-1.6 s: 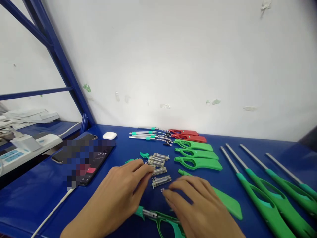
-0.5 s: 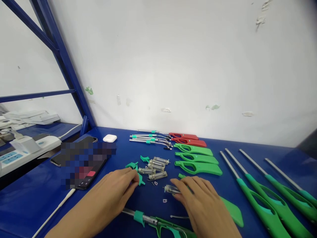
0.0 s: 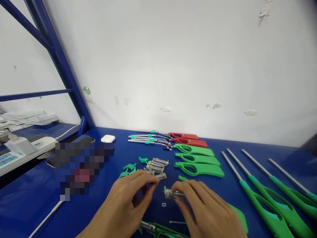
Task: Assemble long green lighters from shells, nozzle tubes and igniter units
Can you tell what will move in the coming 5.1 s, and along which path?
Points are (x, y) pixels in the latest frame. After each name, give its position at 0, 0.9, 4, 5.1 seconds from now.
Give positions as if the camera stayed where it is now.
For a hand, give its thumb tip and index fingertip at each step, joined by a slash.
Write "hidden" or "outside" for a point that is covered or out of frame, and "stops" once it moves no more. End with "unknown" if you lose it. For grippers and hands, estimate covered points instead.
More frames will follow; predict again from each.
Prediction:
open green lighter shell with nozzle tube: (159, 230) (159, 230) outside outside
left hand: (154, 183)/(163, 182) (162, 194)/(159, 196) (183, 232)/outside (176, 226)/(186, 235)

